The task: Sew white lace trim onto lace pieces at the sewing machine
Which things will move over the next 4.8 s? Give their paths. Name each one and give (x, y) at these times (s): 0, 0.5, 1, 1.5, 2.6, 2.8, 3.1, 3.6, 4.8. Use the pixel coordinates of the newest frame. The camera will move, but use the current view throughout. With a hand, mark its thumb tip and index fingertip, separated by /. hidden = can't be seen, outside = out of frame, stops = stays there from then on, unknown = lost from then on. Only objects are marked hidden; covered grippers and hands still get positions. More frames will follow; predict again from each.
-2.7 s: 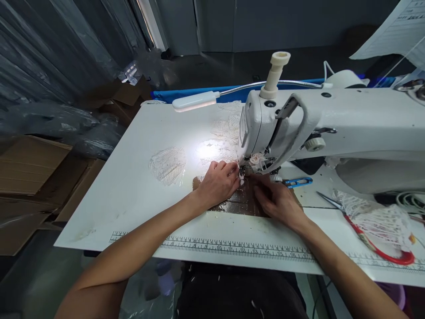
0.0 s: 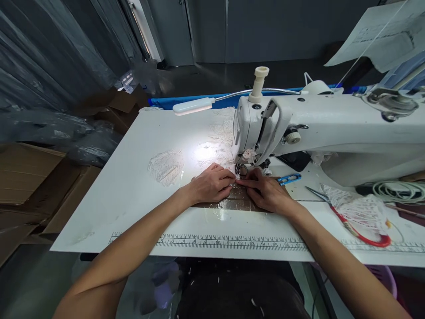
white lace piece: (224, 163) (219, 158) (218, 154) stops
white lace piece: (167, 167) (167, 167) (167, 167) (167, 167) (167, 167) (170, 169) (203, 202) (211, 205) (211, 205)
white lace piece: hidden hidden hidden hidden hidden hidden (161, 167) (166, 172) (164, 196)
left hand: (232, 187)/(236, 186) (230, 185)/(235, 184) (231, 186)/(235, 176) (232, 185)/(235, 173) (170, 176)/(169, 173) (166, 172)/(167, 175) (188, 188)/(191, 186) (155, 166)/(156, 172) (172, 161)/(173, 155)
right hand: (249, 190)/(236, 182) (246, 188)/(236, 181) (247, 186)/(238, 179) (258, 176)/(255, 173) (260, 204)/(254, 186) (260, 204)/(255, 186) (261, 203)/(255, 186) (260, 203)/(254, 185) (260, 199)/(254, 185)

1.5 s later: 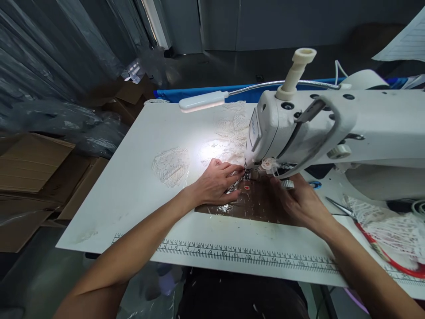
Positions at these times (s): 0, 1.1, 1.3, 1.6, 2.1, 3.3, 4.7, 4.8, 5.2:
white lace piece: (171, 167) (171, 167) (175, 169) (210, 208) (217, 209) (217, 209) (228, 192) (231, 192) (235, 193)
white lace piece: hidden hidden hidden (165, 169) (171, 173) (168, 198) stops
left hand: (241, 190)/(246, 176) (174, 177)/(173, 173) (170, 173)/(172, 175) (193, 193)/(197, 190) (159, 166)/(160, 172) (177, 160)/(178, 153) (224, 169)/(224, 167) (231, 180)/(232, 179) (243, 203)/(245, 186)
right hand: (274, 184)/(269, 179) (271, 210)/(266, 191) (271, 211)/(267, 192) (271, 210)/(267, 191) (272, 211)/(266, 191) (272, 208)/(265, 191) (253, 183)/(254, 188) (255, 181)/(255, 188) (254, 197)/(254, 193)

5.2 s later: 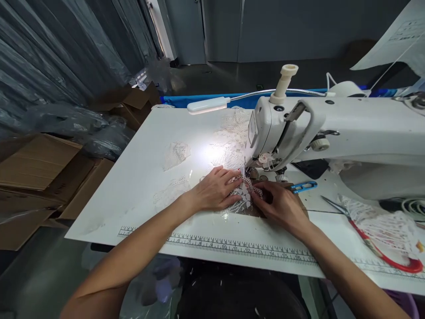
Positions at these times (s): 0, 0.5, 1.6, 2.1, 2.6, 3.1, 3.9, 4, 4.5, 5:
white lace piece: (235, 191) (229, 191) (233, 189) (233, 189) (232, 186) (232, 185) (234, 177) (234, 177) (234, 175) (233, 173)
left hand: (243, 199)/(245, 184) (246, 199)/(247, 196) (242, 198)/(242, 200) (243, 198)/(244, 199) (242, 193)/(243, 189) (242, 194)/(243, 189) (242, 189)/(247, 182) stops
right hand: (253, 194)/(253, 191) (251, 204)/(245, 200) (263, 194)/(252, 182) (262, 199)/(248, 190) (258, 206)/(245, 196) (257, 206)/(245, 197) (256, 200)/(245, 191) stops

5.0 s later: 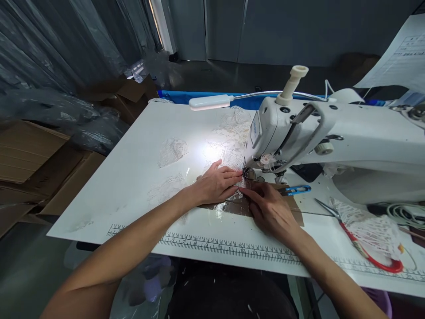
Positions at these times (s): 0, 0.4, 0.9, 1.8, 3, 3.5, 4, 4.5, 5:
white lace piece: (231, 173) (231, 172) (232, 170) (232, 166) stops
blue thread snips: (295, 190) (295, 190) (295, 190) (295, 190) (291, 193) (290, 187) (259, 182) (247, 176) (246, 175)
left hand: (239, 188)/(246, 182) (239, 188)/(246, 182) (239, 189)/(244, 185) (241, 181)/(243, 177) (240, 186)/(239, 187) (235, 185)/(245, 190) (243, 178)/(241, 170) (239, 176)/(240, 167) (239, 177)/(239, 166)
right hand: (254, 202)/(241, 189) (253, 202)/(241, 189) (254, 202)/(242, 189) (253, 194)/(243, 183) (280, 185)/(271, 179) (291, 194)/(287, 189) (258, 189)/(260, 192) (247, 180)/(253, 179) (246, 178)/(251, 179)

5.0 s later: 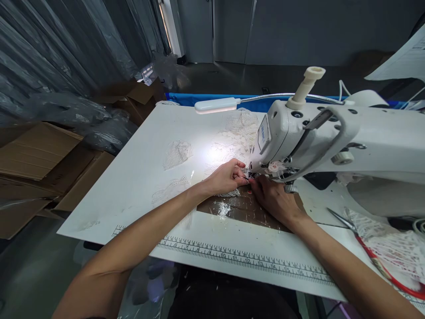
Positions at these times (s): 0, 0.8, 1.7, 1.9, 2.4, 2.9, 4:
white lace piece: (236, 169) (237, 181) (237, 169) (240, 172) (238, 177) (237, 175) (236, 169)
blue thread snips: (252, 180) hidden (306, 189) stops
left hand: (245, 182)/(245, 171) (248, 196)/(244, 187) (248, 177)/(247, 180) (247, 183)/(244, 186) (245, 187)/(248, 185) (247, 184)/(246, 186) (245, 185)/(241, 187)
right hand: (252, 183)/(257, 184) (265, 213)/(263, 212) (268, 192)/(262, 191) (270, 192)/(264, 193) (269, 192)/(264, 191) (268, 193)/(263, 192) (263, 190)/(252, 184)

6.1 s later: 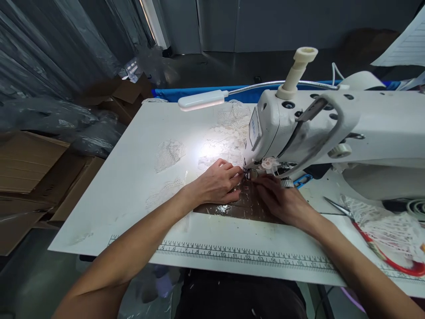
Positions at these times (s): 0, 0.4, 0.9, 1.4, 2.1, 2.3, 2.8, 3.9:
white lace piece: (165, 192) (165, 192) (165, 192) (165, 192) (171, 213) (172, 210) (173, 210) (232, 222)
left hand: (242, 190)/(242, 181) (242, 190)/(243, 179) (237, 170)/(241, 173) (180, 180)/(175, 185) (170, 189)/(172, 190) (169, 184)/(172, 186) (171, 190)/(169, 192) (243, 208)/(253, 191)
right hand: (260, 188)/(252, 181) (269, 182)/(264, 182) (278, 203)/(271, 191) (276, 208)/(269, 193) (278, 215)/(272, 201) (279, 217)/(272, 204) (274, 222)/(267, 208) (248, 216)/(240, 222)

